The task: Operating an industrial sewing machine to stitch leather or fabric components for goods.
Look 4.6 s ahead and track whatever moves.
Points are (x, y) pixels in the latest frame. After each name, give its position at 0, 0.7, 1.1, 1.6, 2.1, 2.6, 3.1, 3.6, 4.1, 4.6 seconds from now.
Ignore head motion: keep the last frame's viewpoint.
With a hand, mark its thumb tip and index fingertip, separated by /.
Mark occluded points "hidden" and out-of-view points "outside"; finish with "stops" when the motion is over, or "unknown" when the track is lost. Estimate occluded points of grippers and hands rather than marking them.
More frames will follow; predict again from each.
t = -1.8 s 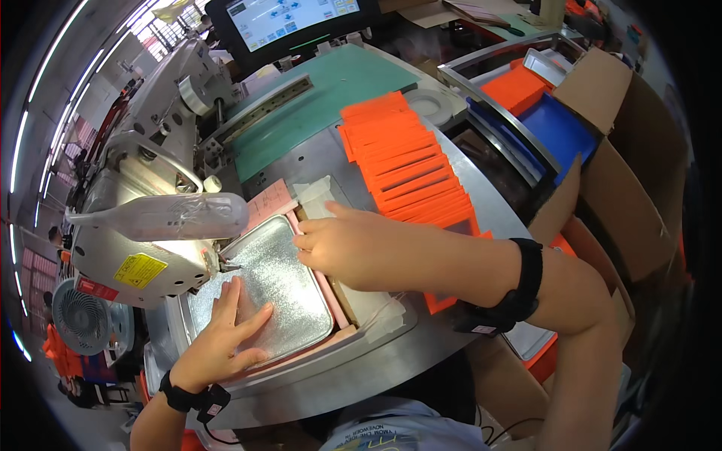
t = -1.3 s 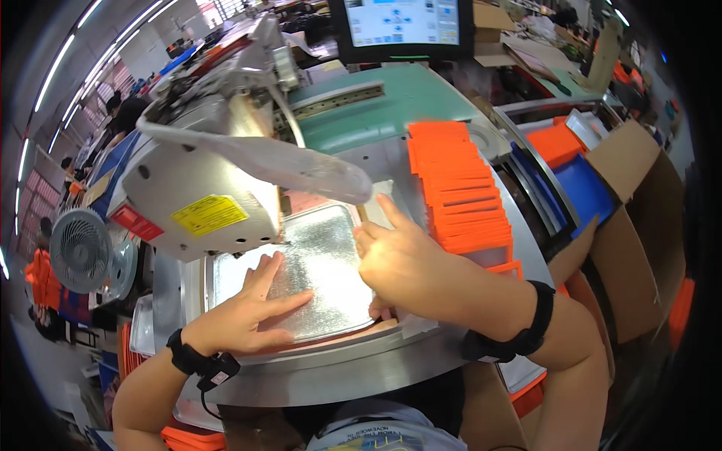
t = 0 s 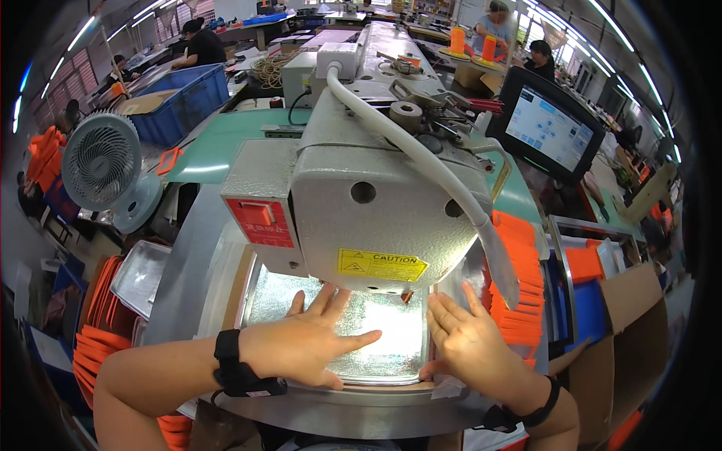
orange case panel with silver lining: (344, 329) (342, 326) (314, 319) (317, 294) (329, 294) (356, 299) (363, 297) (345, 312) (323, 312) (294, 317)
left hand: (337, 383)/(378, 336) (340, 382)/(379, 335) (310, 379)/(351, 333) (307, 349)/(344, 302) (312, 316)/(326, 278) (345, 315)/(350, 275) (353, 318)/(352, 273) (330, 342)/(337, 301) (233, 301)/(235, 264) (255, 450)/(194, 320)
right hand: (423, 371)/(434, 314) (427, 372)/(436, 314) (399, 371)/(408, 312) (396, 348)/(413, 298) (389, 308)/(398, 271) (425, 314)/(430, 255) (428, 301)/(427, 260) (430, 334)/(436, 302) (415, 338)/(421, 319) (396, 328)/(389, 310)

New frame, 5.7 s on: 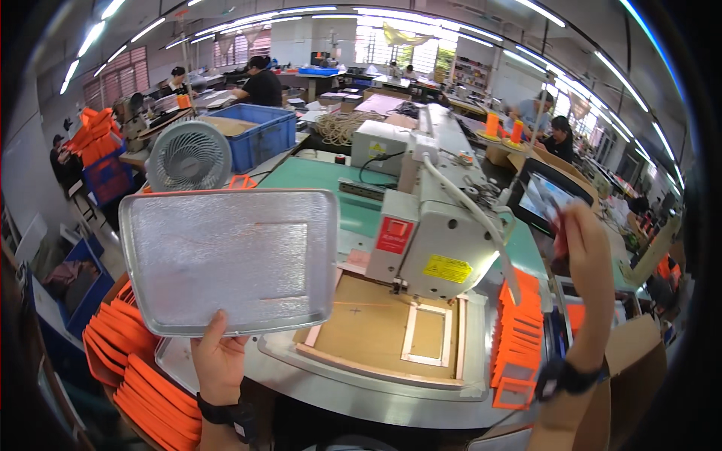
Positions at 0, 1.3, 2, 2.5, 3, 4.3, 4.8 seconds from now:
orange case panel with silver lining: (229, 262) (205, 266) (143, 357) (193, 358) (182, 338) stops
orange-framed clear label window: (513, 393) (513, 393) (513, 393) (513, 393) (513, 393) (478, 347) (463, 337)
red-handled scissors: (555, 220) (534, 198) hidden hidden (502, 202) stops
left hand: (220, 316)/(207, 294) (208, 318)/(199, 299) (121, 351)/(95, 326) (177, 364)/(147, 346) (184, 377)/(186, 360) (346, 324)/(360, 292) (396, 409)/(415, 383)
right hand: (565, 217)/(556, 225) (524, 214)/(526, 193) unknown

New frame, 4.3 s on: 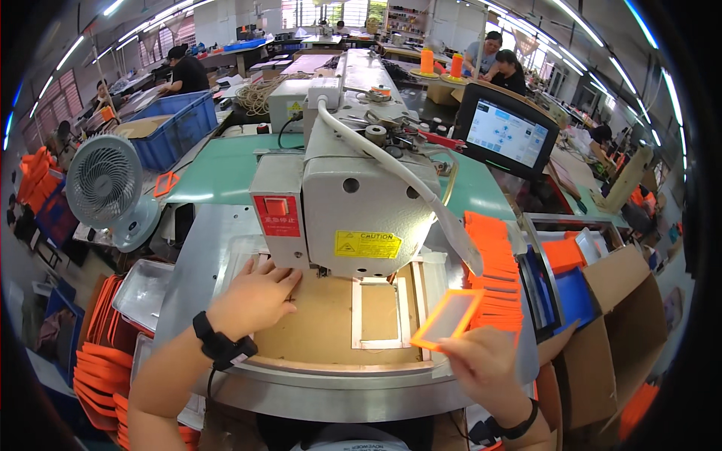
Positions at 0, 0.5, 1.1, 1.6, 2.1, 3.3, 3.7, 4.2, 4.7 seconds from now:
orange case panel with silver lining: (519, 414) (519, 414) (519, 414) (519, 414) (519, 414) (519, 414) (519, 414) (519, 414) (498, 414)
orange-framed clear label window: (448, 319) (426, 310) (384, 299) (381, 309) (382, 313) (383, 324) (382, 316) (383, 308) (381, 307)
left hand: (292, 313)/(300, 273) (363, 406)/(382, 371) (337, 344)/(359, 315) (338, 340)/(351, 320) (350, 350)/(367, 319) (357, 343)/(367, 310) (341, 345)/(372, 327) (355, 349)/(389, 336) (356, 345)/(381, 334)
right hand: (452, 356)/(447, 343) (420, 333)/(412, 316) (397, 324)/(395, 302) (417, 315)/(402, 300) (409, 314)/(392, 302) (402, 312)/(403, 307) (403, 335)/(400, 301) (427, 336)/(429, 295) (493, 435)/(499, 440)

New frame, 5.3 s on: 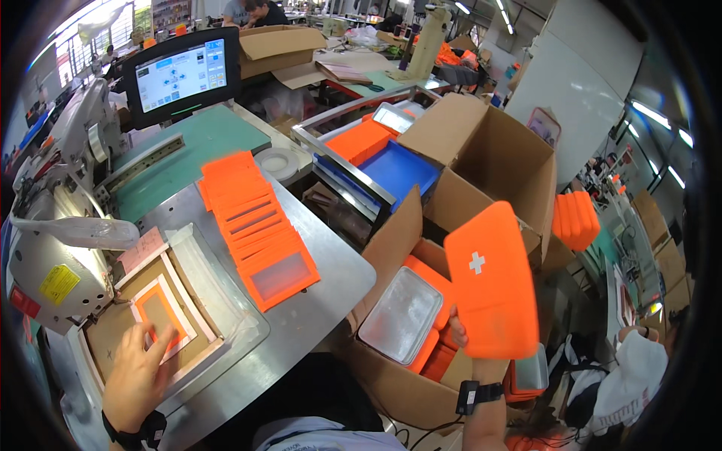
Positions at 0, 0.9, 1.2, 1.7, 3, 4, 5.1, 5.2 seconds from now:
orange case panel with silver lining: (492, 282) (126, 368) (111, 341) (139, 337) (148, 330) (156, 325) (153, 338) (153, 340)
orange-framed clear label window: (160, 317) (122, 307) hidden hidden hidden hidden hidden hidden
left hand: (167, 368)/(172, 332) (115, 420)/(107, 412) (104, 393)/(97, 382) (146, 410)/(132, 382) (156, 383)/(137, 315) (157, 391)/(135, 321) (181, 383)/(171, 335) (183, 385)/(172, 336)
right hand: (485, 300)/(460, 316) (228, 372)/(203, 347) (197, 330)/(188, 309) (230, 341)/(217, 334) (223, 349)/(212, 336) (202, 302)/(186, 274) (229, 313)/(181, 252) (229, 318)/(184, 255)

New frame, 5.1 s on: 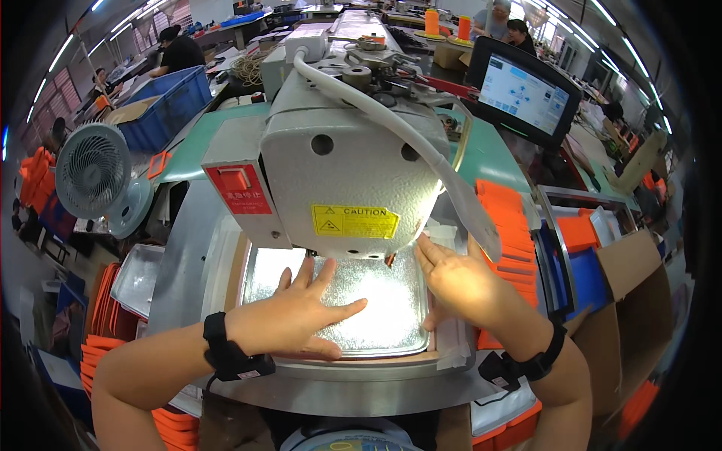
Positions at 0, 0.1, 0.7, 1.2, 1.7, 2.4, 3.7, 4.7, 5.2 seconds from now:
orange case panel with silver lining: (344, 302) (342, 303) (337, 307) (337, 304) (316, 297) (316, 273) (351, 274) (329, 290) (294, 305)
left hand: (338, 355)/(360, 307) (339, 358)/(361, 309) (338, 364)/(362, 309) (342, 365)/(364, 310) (314, 360)/(339, 309) (302, 323)/(328, 272) (344, 290)/(338, 255) (241, 282)/(240, 265) (229, 393)/(184, 297)
right hand: (430, 322)/(423, 243) (428, 327)/(424, 247) (426, 330)/(425, 257) (425, 333)/(424, 256) (402, 331)/(408, 267) (389, 300)/(384, 250) (423, 265)/(419, 212) (412, 295)/(415, 260) (382, 289)/(378, 258)

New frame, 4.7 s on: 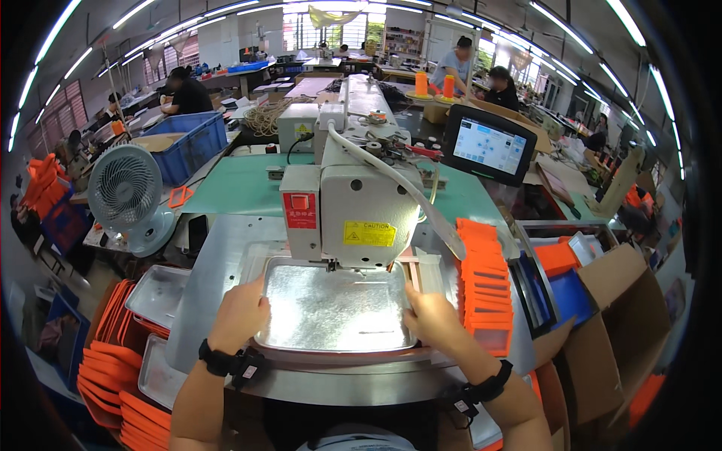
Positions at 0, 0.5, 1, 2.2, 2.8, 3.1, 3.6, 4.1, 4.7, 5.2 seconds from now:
orange case panel with silver lining: (336, 307) (312, 311) (242, 308) (186, 276) (252, 242) (191, 262) (152, 291) (124, 359) (132, 362) (108, 352)
left hand: (262, 299)/(260, 285) (271, 357)/(226, 296) (233, 344)/(217, 324) (183, 317)/(197, 288) (232, 288)/(238, 270) (187, 310)/(182, 294) (155, 330)/(157, 314) (146, 338)/(162, 308) (153, 338)/(168, 307) (120, 356)/(127, 334)
right hand: (405, 311)/(407, 283) (379, 308)/(376, 283) (332, 333)/(325, 315) (342, 344)/(342, 345) (391, 263)/(391, 267) (385, 298)/(391, 303) (362, 338)/(360, 337) (360, 345)/(361, 346) (356, 350)/(356, 350) (356, 352)/(356, 352)

